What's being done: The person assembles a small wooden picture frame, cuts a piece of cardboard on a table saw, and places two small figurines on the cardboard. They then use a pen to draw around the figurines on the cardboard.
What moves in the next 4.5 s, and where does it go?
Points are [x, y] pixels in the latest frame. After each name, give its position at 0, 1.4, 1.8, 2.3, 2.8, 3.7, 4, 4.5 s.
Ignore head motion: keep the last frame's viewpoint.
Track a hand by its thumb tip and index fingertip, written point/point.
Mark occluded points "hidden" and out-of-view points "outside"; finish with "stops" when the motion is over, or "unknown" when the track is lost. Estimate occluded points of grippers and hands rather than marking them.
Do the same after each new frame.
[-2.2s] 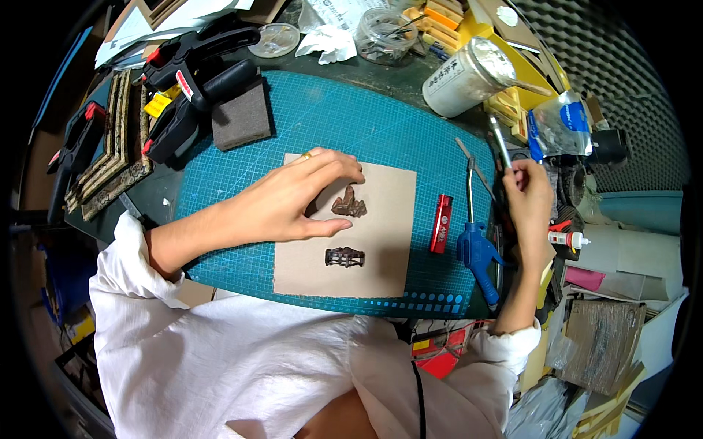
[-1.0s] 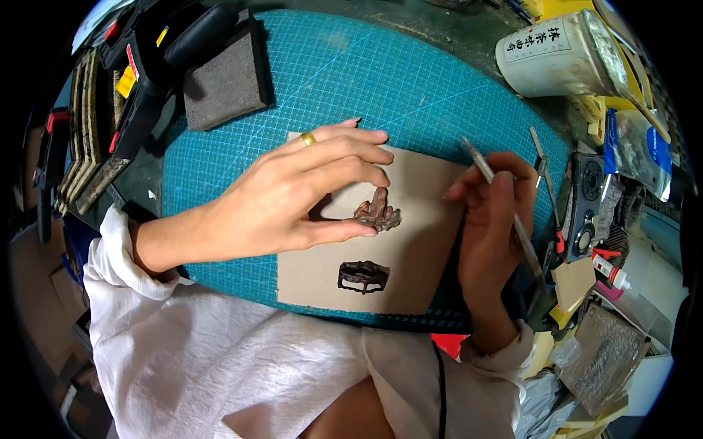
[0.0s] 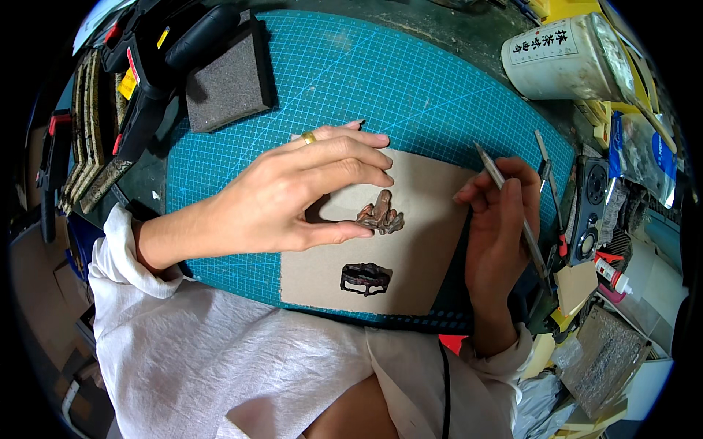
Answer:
silver pen: [515, 209] [419, 298] [419, 297] [421, 297] [421, 293] [462, 327] [419, 294] [421, 294]
dark miniature table figurine: [366, 279] [368, 271] [368, 270] [367, 271] [368, 269] stops
right hand: [516, 184]/[499, 161] [379, 282]/[404, 285] [380, 281]/[405, 281] [376, 284]/[406, 278] [380, 282]/[408, 280] [410, 307]/[461, 311] [377, 281]/[412, 275] [382, 277]/[412, 274]

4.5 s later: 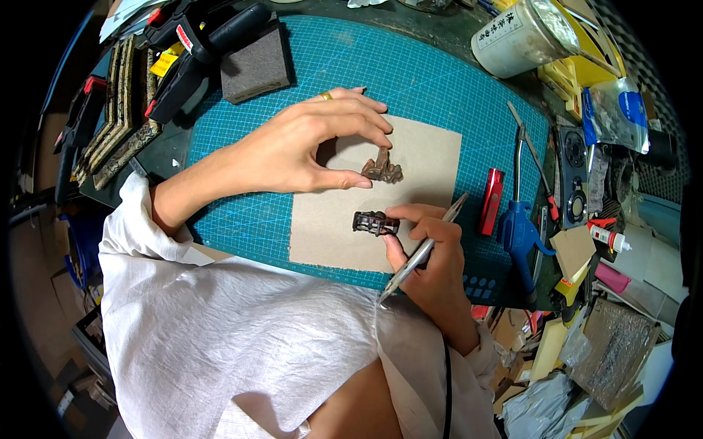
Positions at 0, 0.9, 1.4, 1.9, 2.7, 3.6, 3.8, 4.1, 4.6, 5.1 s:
silver pen: [424, 250] [423, 246] [423, 244] [508, 263] [486, 143] [489, 137] [489, 137] [489, 138] [503, 134] [524, 136]
right hand: [385, 241]/[413, 225] [382, 241]/[411, 225] [382, 241]/[410, 224] [473, 263]/[508, 206] [464, 124]/[459, 109] [470, 124]/[457, 114] [469, 124]/[455, 113] [468, 124]/[455, 114] [504, 120]/[477, 111] [533, 126]/[504, 107]

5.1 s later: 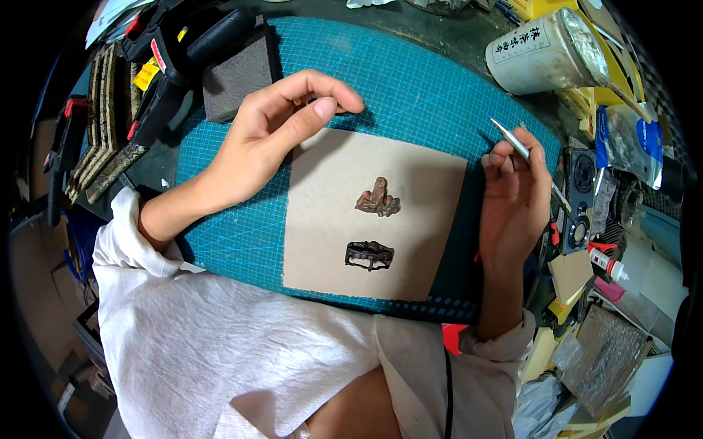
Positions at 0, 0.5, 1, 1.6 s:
silver pen: [535, 166] [542, 168] [499, 178] [465, 213]
left hand: [333, 109]/[356, 107] [344, 129]/[365, 117] [359, 222]/[386, 163] [357, 226]/[381, 165]
right hand: [545, 155]/[517, 132] [552, 156]/[524, 133] [480, 161]/[473, 152] [414, 201]/[419, 190]

